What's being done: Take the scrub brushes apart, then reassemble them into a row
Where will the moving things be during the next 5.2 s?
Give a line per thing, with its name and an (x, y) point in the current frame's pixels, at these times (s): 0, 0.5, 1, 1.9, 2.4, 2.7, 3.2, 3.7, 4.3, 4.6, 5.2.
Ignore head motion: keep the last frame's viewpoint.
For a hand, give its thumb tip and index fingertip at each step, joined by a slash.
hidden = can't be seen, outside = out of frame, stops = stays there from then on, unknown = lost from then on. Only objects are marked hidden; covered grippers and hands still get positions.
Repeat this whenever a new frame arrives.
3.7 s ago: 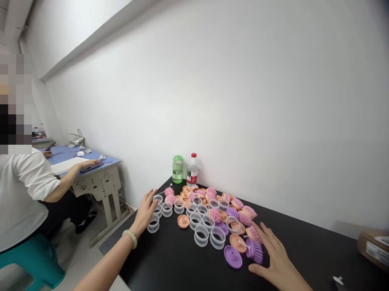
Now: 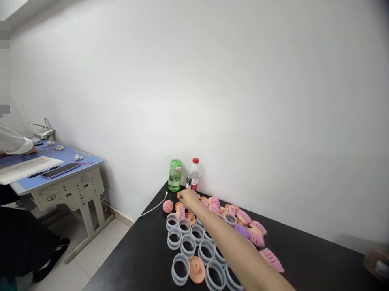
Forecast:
purple brush head: (273, 283) (273, 283) (273, 283) (273, 283) (273, 283) (273, 283) outside outside stops
orange brush lid: (251, 269) (251, 269) (251, 269) (251, 269) (251, 269) (251, 269) (251, 269) (251, 269) (251, 269) (265, 274) outside
clear plastic brush body: (234, 279) (234, 279) (234, 279) (234, 279) (234, 279) (234, 279) (234, 270) (235, 271) stops
right hand: (177, 201)/(178, 196) (209, 219)/(208, 211) outside outside outside outside/(288, 277) outside outside/(299, 287) outside/(303, 290) outside/(305, 288) outside

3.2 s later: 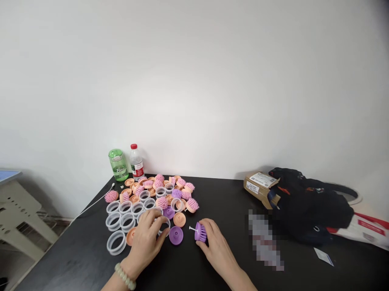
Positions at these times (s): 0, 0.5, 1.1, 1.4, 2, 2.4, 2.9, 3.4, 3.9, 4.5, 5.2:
pink brush head: (192, 205) (192, 205) (192, 205) (192, 205) (192, 205) (192, 205) (192, 205) (201, 203) (210, 214) (220, 216) (205, 235)
orange brush lid: (179, 219) (179, 219) (179, 219) (186, 217) (198, 234) (192, 236) (188, 244) stops
clear plastic brush body: (177, 205) (177, 205) (177, 205) (177, 205) (177, 205) (177, 205) (177, 205) (177, 205) (177, 205) (188, 216) (191, 236)
left hand: (167, 224)/(168, 221) (179, 208)/(181, 212) (183, 218)/(185, 213) (183, 218)/(189, 214) (197, 233)/(190, 233) (193, 238)/(192, 231) (191, 258)/(190, 233) (188, 258)/(188, 232) (183, 238)/(188, 219) (191, 222)/(192, 203) (203, 253)/(199, 225)
right hand: (203, 240)/(197, 223) (205, 233)/(201, 216) (206, 231)/(201, 216) (208, 228)/(203, 214) (198, 237)/(194, 227) (196, 243)/(193, 240) (205, 213)/(202, 200) (198, 207)/(199, 198) (208, 216)/(210, 204) (219, 221)/(221, 207) (205, 244)/(204, 222)

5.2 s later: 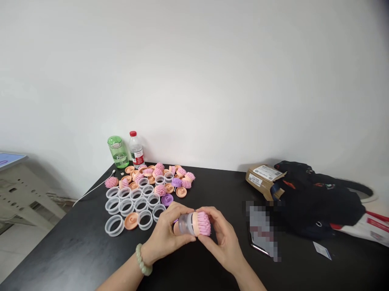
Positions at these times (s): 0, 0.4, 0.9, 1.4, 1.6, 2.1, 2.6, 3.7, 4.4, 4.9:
pink brush head: (201, 224) (202, 227) (201, 232) (205, 226) (205, 223) (205, 223) (201, 226) (166, 206) (174, 216) (175, 219)
orange brush lid: (177, 230) (177, 230) (177, 230) (177, 230) (177, 230) (177, 230) hidden (197, 220) stops
clear plastic brush body: (187, 224) (187, 225) (187, 227) (192, 224) (192, 223) (192, 222) (188, 230) (178, 206) (185, 217) (186, 220)
left hand: (198, 241)/(195, 214) (197, 241)/(194, 217) (197, 234)/(194, 223) (198, 241)/(195, 213) (191, 222)/(192, 217) (189, 218)/(190, 217) (200, 246)/(194, 225) (179, 217)/(173, 200) (187, 230)/(180, 211) (189, 233)/(182, 213)
right hand: (200, 232)/(201, 212) (202, 236)/(200, 216) (203, 239)/(198, 222) (200, 226)/(199, 217) (199, 229)/(201, 213) (200, 229)/(204, 206) (198, 234)/(200, 208) (197, 227)/(194, 209) stops

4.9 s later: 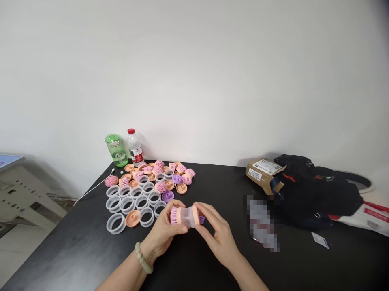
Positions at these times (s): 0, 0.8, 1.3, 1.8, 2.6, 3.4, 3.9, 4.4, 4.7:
pink brush head: (176, 216) (177, 214) (178, 216) (181, 218) (182, 215) (181, 213) (184, 220) (217, 181) (229, 168)
orange brush lid: (196, 216) (196, 218) (196, 221) (198, 223) (198, 218) (198, 218) (209, 201) (216, 190) (227, 175)
clear plastic brush body: (187, 217) (188, 217) (188, 219) (191, 221) (191, 216) (191, 215) (197, 223) (216, 187) (228, 172)
left hand: (190, 230)/(183, 209) (188, 223)/(186, 213) (184, 219)/(186, 218) (192, 231)/(188, 216) (193, 225)/(185, 206) (190, 224)/(180, 201) (196, 234)/(184, 205) (188, 224)/(184, 203) (190, 225)/(184, 205)
right hand: (197, 224)/(194, 205) (196, 226)/(194, 208) (201, 225)/(192, 215) (196, 230)/(197, 219) (193, 228)/(194, 205) (190, 228)/(194, 205) (196, 230)/(188, 212) (212, 186)/(215, 183) (226, 170)/(230, 168)

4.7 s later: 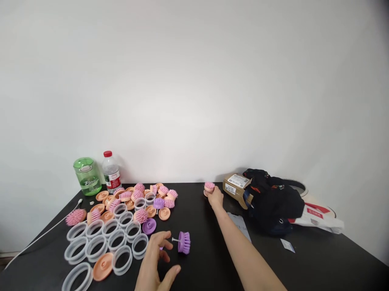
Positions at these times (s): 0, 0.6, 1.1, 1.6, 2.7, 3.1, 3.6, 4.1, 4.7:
purple brush head: (184, 242) (184, 242) (184, 242) (184, 242) (184, 244) (188, 238) (178, 254) (179, 264) (176, 253)
clear plastic brush body: (140, 246) (140, 246) (140, 246) (140, 246) (159, 249) (163, 251) (165, 259) (165, 266) (164, 257)
purple brush lid: (149, 226) (149, 226) (149, 226) (154, 226) (195, 237) stops
left hand: (175, 260)/(168, 235) (177, 267)/(178, 247) (181, 278)/(185, 280) (179, 275)/(180, 284) (160, 255)/(167, 231) (171, 260)/(166, 241) (177, 272)/(172, 249) (182, 286)/(169, 259) (171, 267)/(169, 249)
right hand: (206, 188)/(210, 186) (200, 189)/(203, 183) (160, 228)/(152, 224) (154, 232)/(150, 218) (194, 256)/(182, 228) (187, 249)/(180, 227) (183, 267)/(173, 237) (183, 268)/(171, 257) (178, 270)/(176, 230)

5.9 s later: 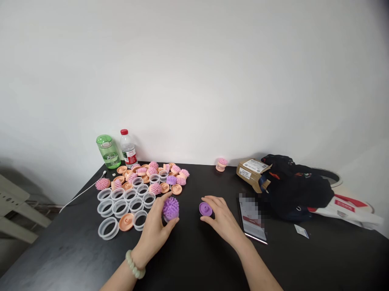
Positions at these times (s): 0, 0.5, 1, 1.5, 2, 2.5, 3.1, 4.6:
purple brush head: (171, 209) (170, 214) (174, 218) (173, 219) (173, 219) (176, 221) (180, 216) (211, 162)
clear plastic brush body: (170, 217) (181, 215) (186, 219) (184, 219) (184, 220) (186, 222) hidden (211, 165)
purple brush lid: (205, 209) (197, 215) (194, 220) (191, 221) (192, 221) (193, 223) hidden (210, 168)
left hand: (175, 217)/(173, 196) (184, 224)/(173, 204) (189, 230)/(178, 210) (188, 231)/(177, 214) (188, 232)/(177, 217) (192, 238)/(181, 214) (185, 225)/(177, 208) (187, 244)/(195, 235)
right hand: (202, 217)/(198, 201) (201, 223)/(192, 203) (195, 231)/(188, 202) (189, 232)/(188, 212) (191, 229)/(186, 216) (190, 226)/(190, 216) (191, 227)/(180, 208) (183, 180)/(180, 176)

